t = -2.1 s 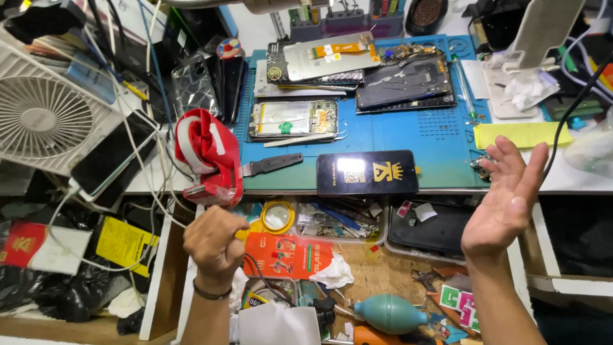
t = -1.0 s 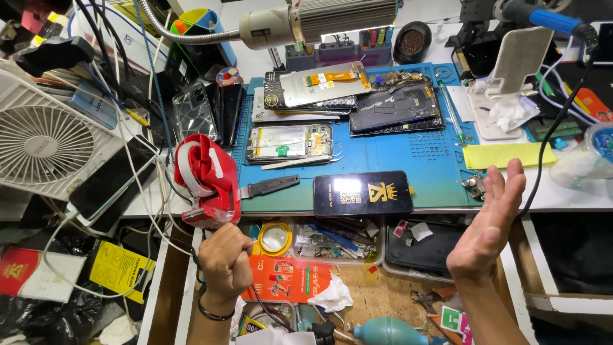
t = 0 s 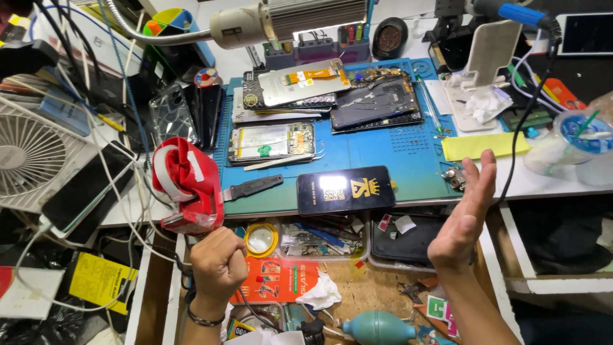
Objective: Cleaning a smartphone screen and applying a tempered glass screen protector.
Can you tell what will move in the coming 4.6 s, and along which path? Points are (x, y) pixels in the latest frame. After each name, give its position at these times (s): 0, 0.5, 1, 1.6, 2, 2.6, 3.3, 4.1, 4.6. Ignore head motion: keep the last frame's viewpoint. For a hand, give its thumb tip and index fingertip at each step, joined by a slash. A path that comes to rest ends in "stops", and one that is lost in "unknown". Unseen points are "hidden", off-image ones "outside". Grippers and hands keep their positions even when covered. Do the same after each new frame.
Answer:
left hand: (230, 245)/(238, 260) (237, 238)/(254, 245) (238, 240)/(256, 245) (242, 238)/(258, 244) (239, 239)/(257, 243) (239, 238)/(258, 242) (238, 237)/(257, 241) (224, 244)/(247, 247) (272, 259)/(271, 250)
right hand: (473, 220)/(493, 167) (468, 216)/(492, 167) (465, 219)/(458, 166) (469, 218)/(477, 167) (472, 216)/(477, 165) (428, 188)/(426, 182) (440, 185)/(411, 193) (428, 196)/(422, 200) (438, 275)/(445, 270)

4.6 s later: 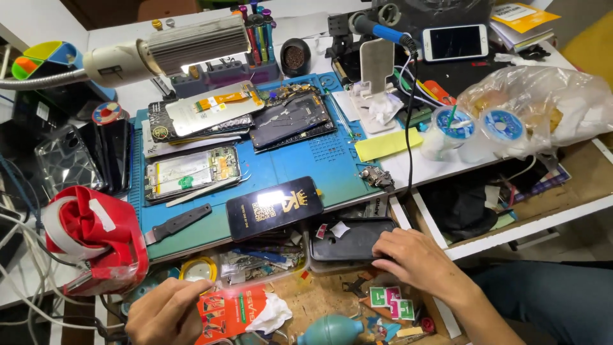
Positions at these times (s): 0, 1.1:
black phone case with white label: (352, 241) (323, 268)
left hand: (207, 294)/(205, 284) (258, 263)/(263, 232)
right hand: (374, 266)/(379, 260) (358, 243)/(326, 256)

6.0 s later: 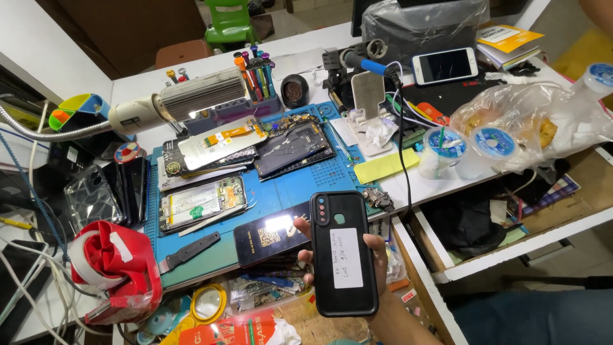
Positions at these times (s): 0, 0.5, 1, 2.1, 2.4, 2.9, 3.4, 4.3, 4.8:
black phone case with white label: (343, 254) (349, 246) (340, 254) (332, 253) (359, 243) (381, 235) (379, 234) (360, 276) (360, 276)
right hand: (365, 236)/(310, 209) (370, 232)/(322, 199) (358, 254)/(312, 212) (347, 254)/(309, 221) (374, 236)/(341, 211) (397, 231)/(378, 202) (398, 229)/(377, 201) (329, 259)/(350, 275) (359, 224)/(357, 247)

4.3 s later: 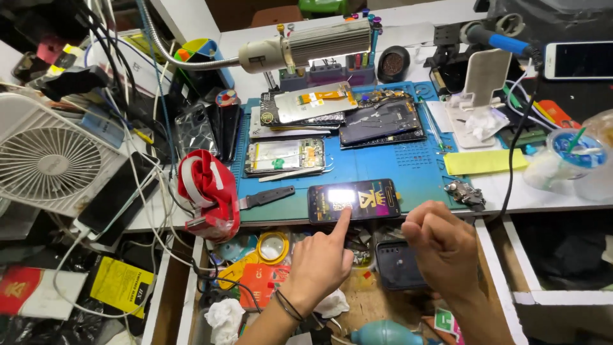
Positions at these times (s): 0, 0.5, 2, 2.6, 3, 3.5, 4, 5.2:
left hand: (342, 251)/(346, 206) (343, 251)/(343, 223) (294, 183)/(285, 176) (323, 185)/(310, 183) (339, 228)/(351, 169) (340, 231)/(345, 181) (319, 204)/(321, 173) (168, 207)/(197, 222)
right hand: (411, 229)/(427, 253) (443, 208)/(433, 231) (349, 251)/(368, 270) (359, 245)/(371, 266) (350, 229)/(353, 243) (341, 237)/(342, 253) (341, 238)/(343, 252) (463, 185)/(445, 198)

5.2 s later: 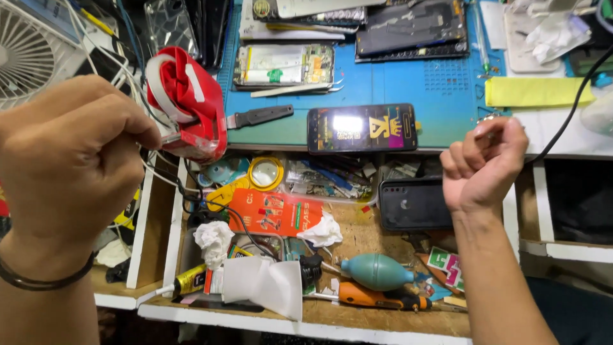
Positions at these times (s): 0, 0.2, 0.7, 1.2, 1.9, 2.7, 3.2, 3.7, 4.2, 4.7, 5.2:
smartphone with gold logo and QR film: (362, 128) (362, 128) (362, 128) (362, 128) (362, 128) (362, 128) (362, 128) (362, 128) (355, 145) (361, 144) (359, 135)
clear tempered glass protector with red tab: (450, 261) (450, 261) (450, 261) (439, 259) (471, 232) (347, 144) (319, 170) (316, 164) (274, 171) (268, 152) (272, 130)
white cleaning cloth: (263, 284) (263, 284) (228, 265) (259, 272) (259, 272) hidden hidden hidden hidden hidden hidden
left hand: (110, 124)/(153, 148) (223, 217)/(247, 196) (240, 240)/(262, 240) (382, 277)/(406, 261) (416, 259)/(436, 194) (353, 193)/(321, 108) (328, 209)/(289, 127) (332, 197)/(299, 140) (288, 178)/(271, 156) (308, 183)/(261, 136) (293, 156)/(246, 104)
right hand: (509, 123)/(480, 140) (549, 124)/(509, 138) outside (458, 281)/(420, 246) (469, 258)/(450, 227) (382, 141)/(364, 132) (370, 163)/(349, 161) (364, 159)/(340, 153) (431, 150)/(442, 105) (430, 142)/(438, 99) (410, 134)/(411, 115)

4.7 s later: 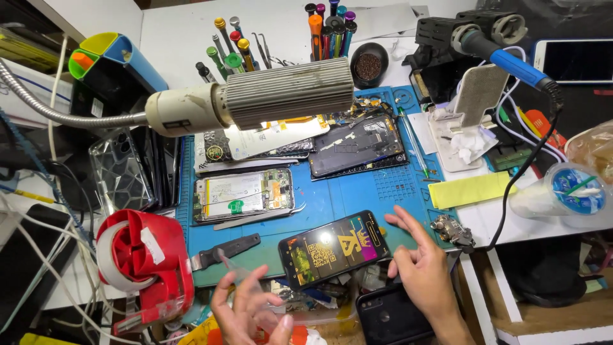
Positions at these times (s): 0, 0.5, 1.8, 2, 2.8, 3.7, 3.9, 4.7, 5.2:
clear tempered glass protector with red tab: (244, 290) (245, 289) (219, 263) (222, 260) (227, 270) (224, 264) (223, 265) (231, 265) (229, 267)
left hand: (290, 316)/(233, 271) (272, 310)/(215, 258) (241, 295)/(202, 250) (242, 294)/(206, 249) (245, 297)/(211, 247) (244, 291)/(207, 247) (243, 292)/(207, 247) (248, 295)/(215, 247) (249, 293)/(214, 247)
right hand: (398, 251)/(396, 207) (379, 254)/(376, 236) (375, 277)/(369, 295) (341, 284)/(323, 273) (309, 304)/(288, 278) (352, 285)/(334, 280) (354, 290)/(325, 283) (338, 282)/(316, 260) (425, 274)/(408, 273)

